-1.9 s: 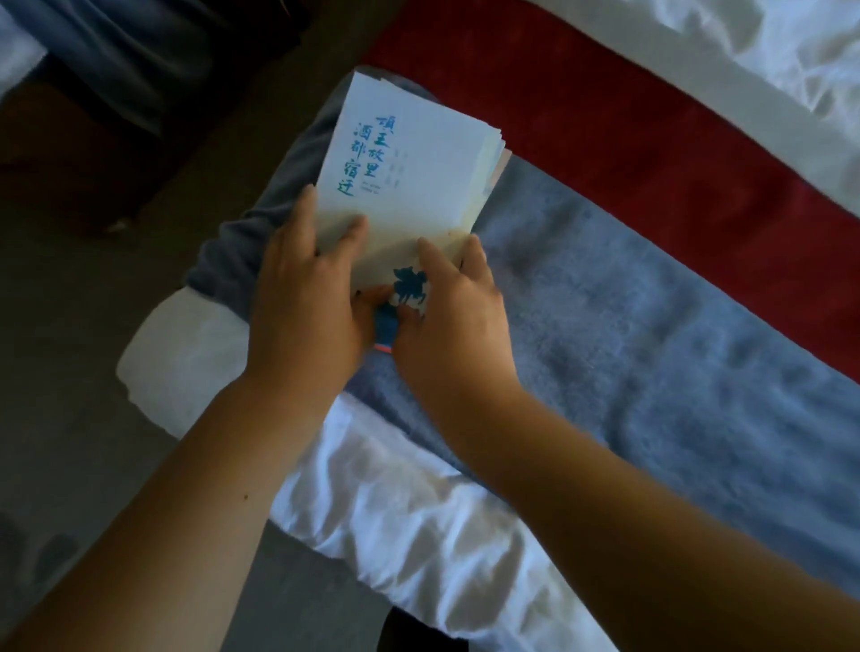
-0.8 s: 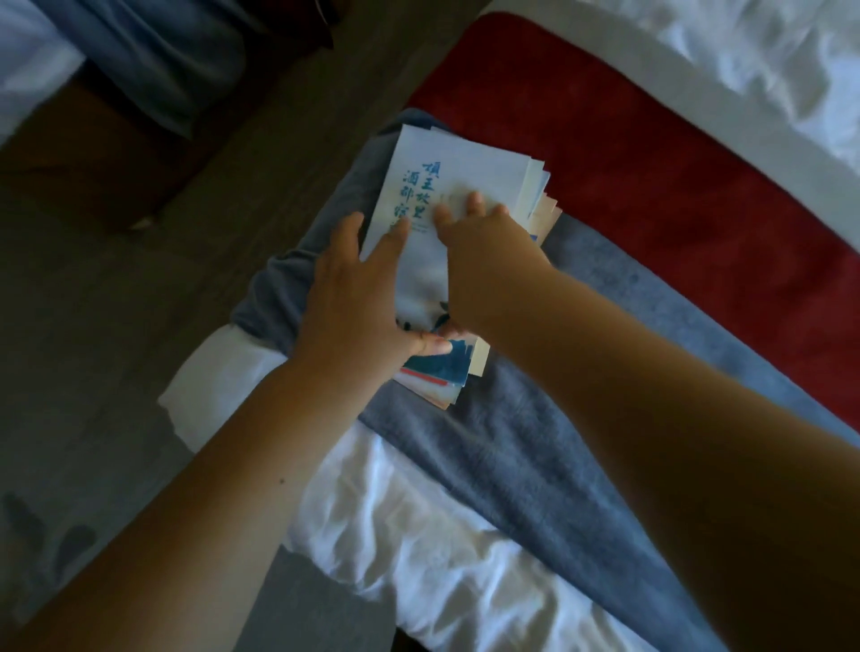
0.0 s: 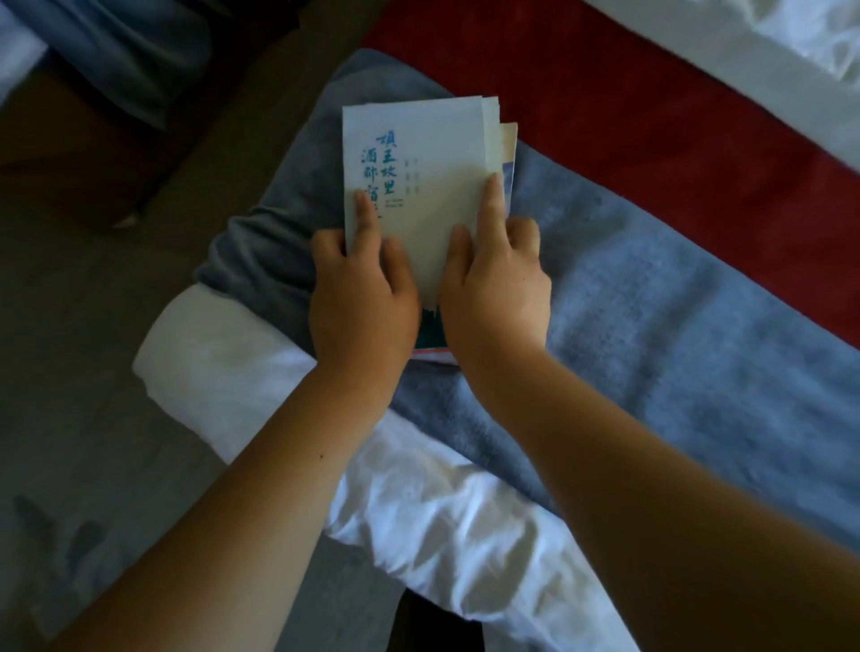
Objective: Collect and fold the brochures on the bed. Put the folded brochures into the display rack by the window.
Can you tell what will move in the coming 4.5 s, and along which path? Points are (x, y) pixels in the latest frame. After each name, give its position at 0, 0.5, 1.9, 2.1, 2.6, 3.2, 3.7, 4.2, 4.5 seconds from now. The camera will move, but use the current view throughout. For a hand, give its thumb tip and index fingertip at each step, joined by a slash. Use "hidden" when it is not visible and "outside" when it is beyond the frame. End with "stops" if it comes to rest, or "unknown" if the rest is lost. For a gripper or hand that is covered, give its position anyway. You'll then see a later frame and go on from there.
white brochures with blue calligraphy cover: (425, 222) (620, 122) hidden hidden hidden hidden hidden hidden hidden
left hand: (394, 238)/(353, 185) (572, 151)/(544, 56) unknown
right hand: (460, 221)/(498, 171) (706, 151)/(709, 66) unknown

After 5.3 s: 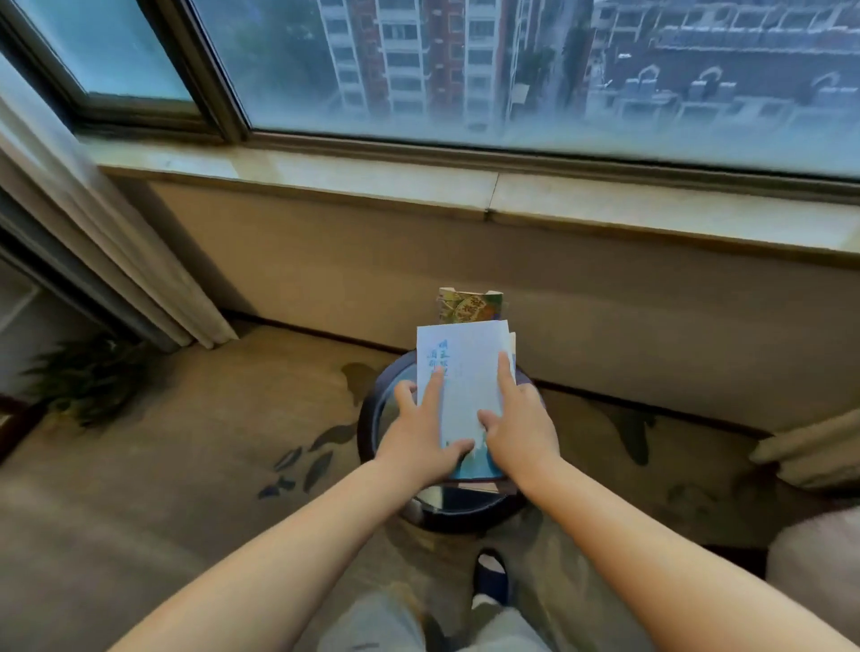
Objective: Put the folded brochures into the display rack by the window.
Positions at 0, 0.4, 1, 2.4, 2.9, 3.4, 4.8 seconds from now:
white brochures with blue calligraphy cover: (465, 394) (454, 408) (449, 446) (457, 434) (461, 407) (475, 301) (469, 328)
left hand: (471, 438)/(439, 367) (457, 450)/(422, 378) (438, 479)/(423, 418) (454, 415)/(450, 396) (443, 403)/(457, 395) (455, 286)/(464, 283) (453, 323)/(465, 298)
right hand: (482, 406)/(509, 347) (463, 422)/(498, 386) (454, 464)/(475, 446) (469, 426)/(471, 393) (488, 414)/(474, 397) (498, 299)/(481, 282) (486, 330)/(477, 300)

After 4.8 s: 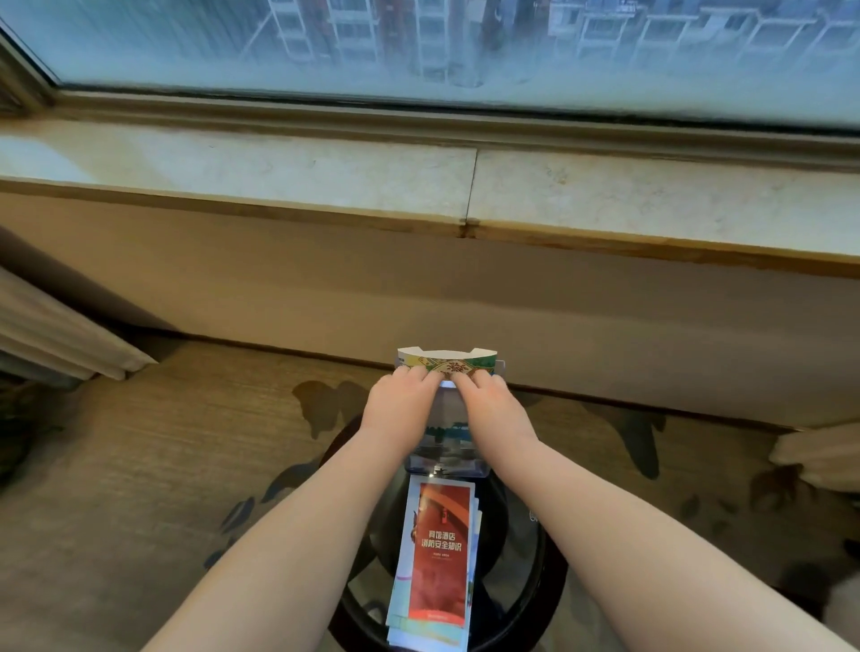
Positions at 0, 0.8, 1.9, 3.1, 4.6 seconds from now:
stack of leaflets with red cover: (438, 557) (438, 557) (444, 579) (450, 564) (451, 420)
left hand: (421, 408)/(437, 364) (416, 487)/(417, 422) (419, 580)/(407, 556) (420, 562)/(430, 545) (415, 420)/(429, 408)
right hand: (474, 413)/(455, 365) (462, 492)/(472, 420) (461, 569)/(461, 552) (476, 571)/(461, 539) (474, 418)/(469, 401)

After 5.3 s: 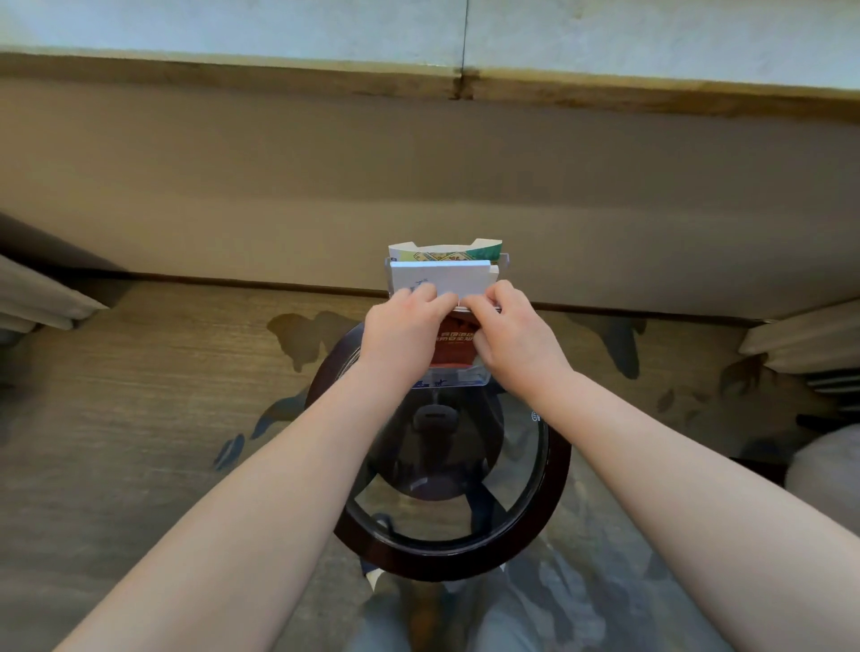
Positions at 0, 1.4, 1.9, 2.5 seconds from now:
left hand: (430, 326)/(440, 304) (417, 388)/(389, 327) (414, 380)/(394, 324) (418, 385)/(395, 321)
right hand: (484, 328)/(469, 302) (474, 387)/(499, 322) (486, 385)/(497, 324) (484, 376)/(493, 318)

